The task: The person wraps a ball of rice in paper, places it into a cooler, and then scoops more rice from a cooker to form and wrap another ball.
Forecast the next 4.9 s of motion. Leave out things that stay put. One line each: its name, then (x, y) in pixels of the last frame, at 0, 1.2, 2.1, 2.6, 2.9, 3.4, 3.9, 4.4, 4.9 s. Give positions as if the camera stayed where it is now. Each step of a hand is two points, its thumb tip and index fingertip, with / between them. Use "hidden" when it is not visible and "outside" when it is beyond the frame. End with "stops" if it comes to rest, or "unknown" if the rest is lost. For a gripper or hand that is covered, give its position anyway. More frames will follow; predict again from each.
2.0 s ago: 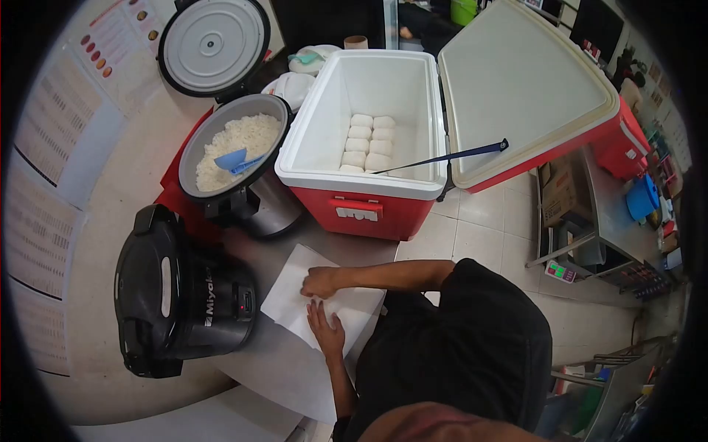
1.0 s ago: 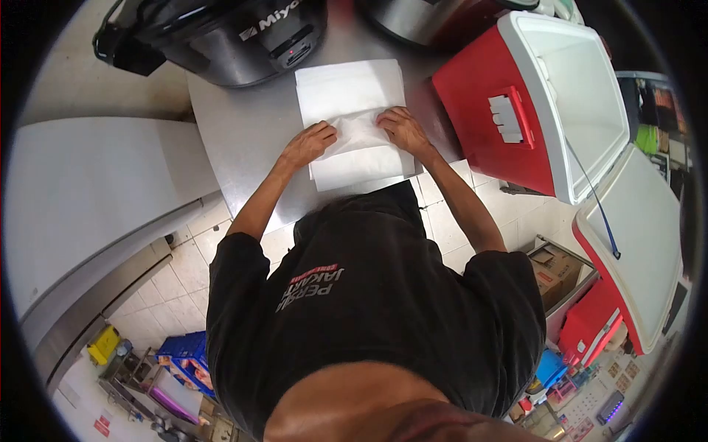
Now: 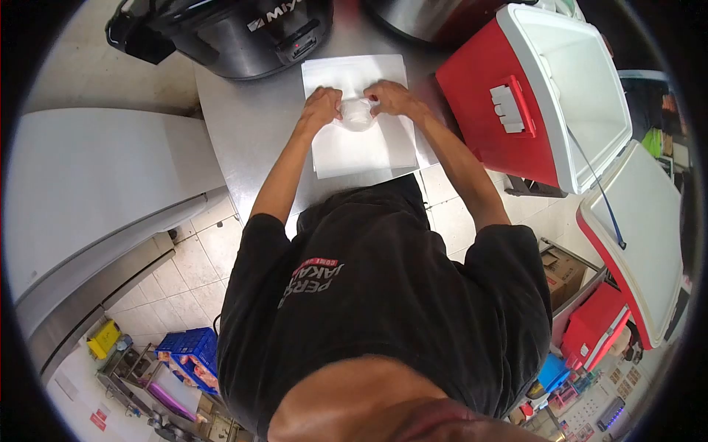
paper-wrapped rice ball: (356, 114) (389, 100) (400, 100) (446, 30) (512, 93) (536, 125) (533, 125) (553, 63) (553, 63)
left hand: (338, 117)/(335, 100) (377, 108)/(374, 103) (370, 94)/(358, 76) (422, 65)/(409, 15) (381, 112)/(374, 99) (373, 118)/(370, 99) (370, 105)/(369, 91) outside outside
right hand: (376, 112)/(375, 99) (372, 108)/(379, 90) (382, 100)/(382, 90) outside/(448, 16) unknown

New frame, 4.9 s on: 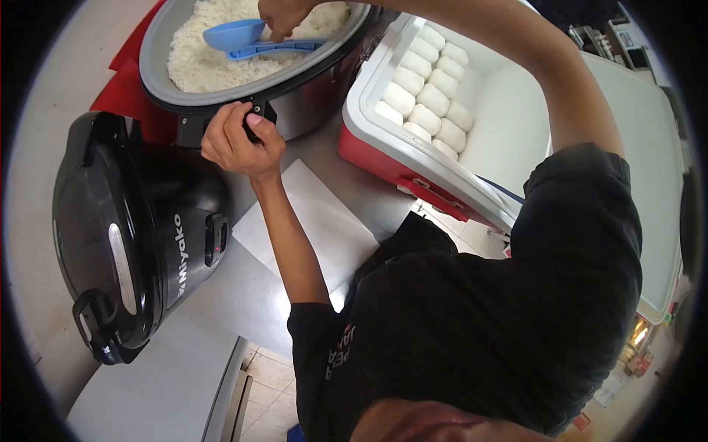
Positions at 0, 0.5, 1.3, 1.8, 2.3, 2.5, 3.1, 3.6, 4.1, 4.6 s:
blue plastic rice scoop: (248, 41) (238, 4) (266, 56) (256, 29) (259, 57) (224, 35) (224, 55) outside (306, 208) (307, 228)
rice ball with white paper wrapper: hidden hidden hidden hidden hidden hidden (204, 71) (245, 152) (286, 219) hidden
left hand: (252, 109)/(247, 99) (253, 109)/(246, 101) (254, 115)/(246, 103) (253, 115)/(245, 101) (252, 116)/(243, 101) (254, 116)/(245, 102) (253, 115)/(247, 101) (259, 126)/(246, 115) (310, 280)/(298, 269) (313, 279)/(301, 269)
right hand: (279, 43)/(284, 25) outside (291, 47)/(295, 41) (285, 18)/(273, 9) (280, 42)/(284, 36) (247, 34)/(260, 32) (250, 44)/(258, 43) outside (328, 235)/(319, 247) (333, 247)/(310, 239)

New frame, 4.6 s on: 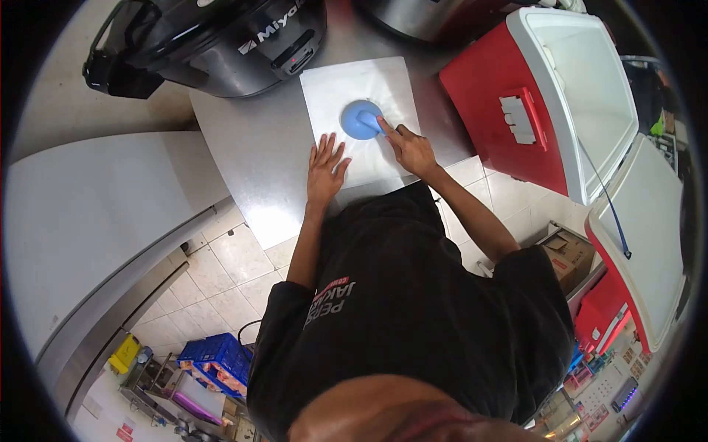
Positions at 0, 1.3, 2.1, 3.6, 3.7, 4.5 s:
blue plastic rice scoop: (366, 120) outside outside hidden hidden hidden
left hand: (349, 158)/(344, 142) (357, 139)/(361, 139) (387, 165)/(387, 151) (357, 152)/(360, 145) (349, 156)/(354, 148) (335, 109)/(327, 101)
right hand: (391, 138)/(380, 115) (384, 165)/(375, 146) (405, 148)/(408, 146) (414, 147)/(404, 141) (416, 148)/(405, 142) (411, 104)/(417, 100)

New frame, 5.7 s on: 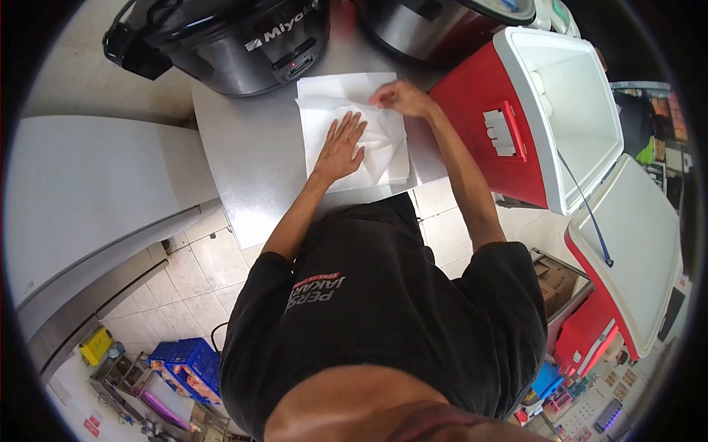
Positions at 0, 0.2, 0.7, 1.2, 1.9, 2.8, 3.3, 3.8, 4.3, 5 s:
rice ball with white paper wrapper: (356, 127) (359, 127) (362, 126) (355, 125) (356, 134) (351, 128) (352, 132) (356, 129) (390, 116) (393, 100)
left hand: (362, 146)/(364, 120) (356, 135)/(359, 116) (328, 117)/(338, 112) (329, 122)/(338, 117) (324, 144)/(333, 140) (330, 127)/(330, 109) (335, 143)/(336, 131) (340, 129)/(336, 117) (373, 124)/(367, 124) (360, 122)/(342, 109)
right hand: (381, 104)/(375, 102) (386, 121)/(379, 119) (384, 118)/(395, 99) (378, 116)/(369, 111) (387, 141)/(378, 135) (373, 126)/(369, 106) (373, 148)/(369, 132) (369, 152)/(370, 128) (371, 129)/(383, 111) (368, 111)/(384, 90)

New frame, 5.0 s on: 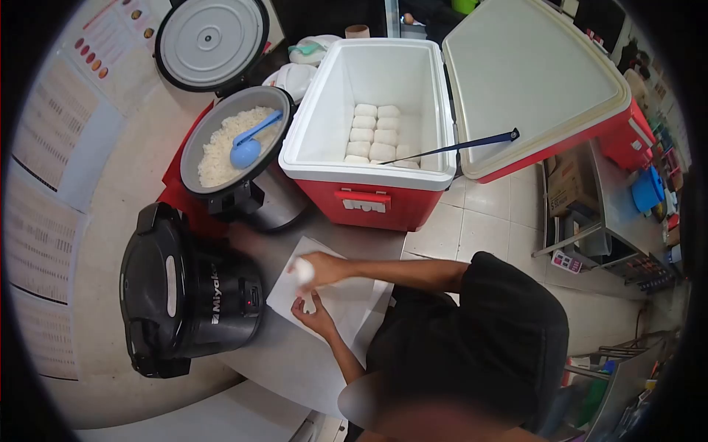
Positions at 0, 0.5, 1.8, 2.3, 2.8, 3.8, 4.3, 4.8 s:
blue plastic rice scoop: (250, 145) (250, 145) (250, 145) (246, 146) (225, 151) (227, 141) (236, 161) (240, 156)
rice ball with white paper wrapper: (302, 271) hidden (356, 122) stops
left hand: (315, 291)/(299, 296) (325, 299)/(319, 296) unknown
right hand: (299, 292)/(293, 270) (296, 77)/(302, 68) unknown

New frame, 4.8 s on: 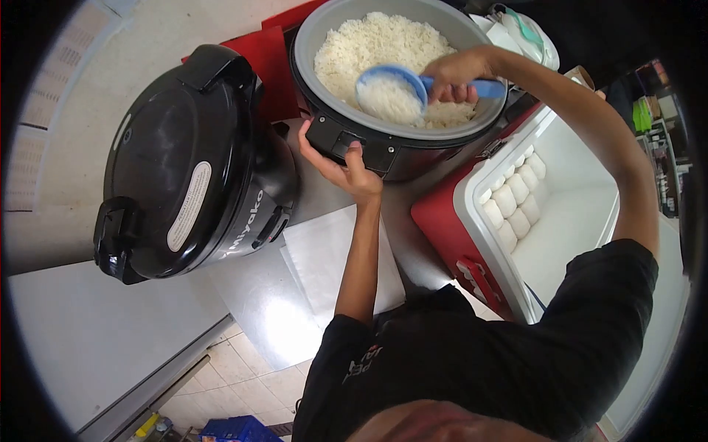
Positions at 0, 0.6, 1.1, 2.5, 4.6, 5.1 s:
blue plastic rice scoop: (407, 92) (377, 72) (386, 90) outside hidden hidden
ball of white rice: (389, 97) (350, 88) (363, 94) outside (335, 275) (335, 275)
right hand: (430, 98)/(430, 96) (392, 89)/(399, 87) (408, 103)/(410, 99) (374, 4)/(363, 17) unknown

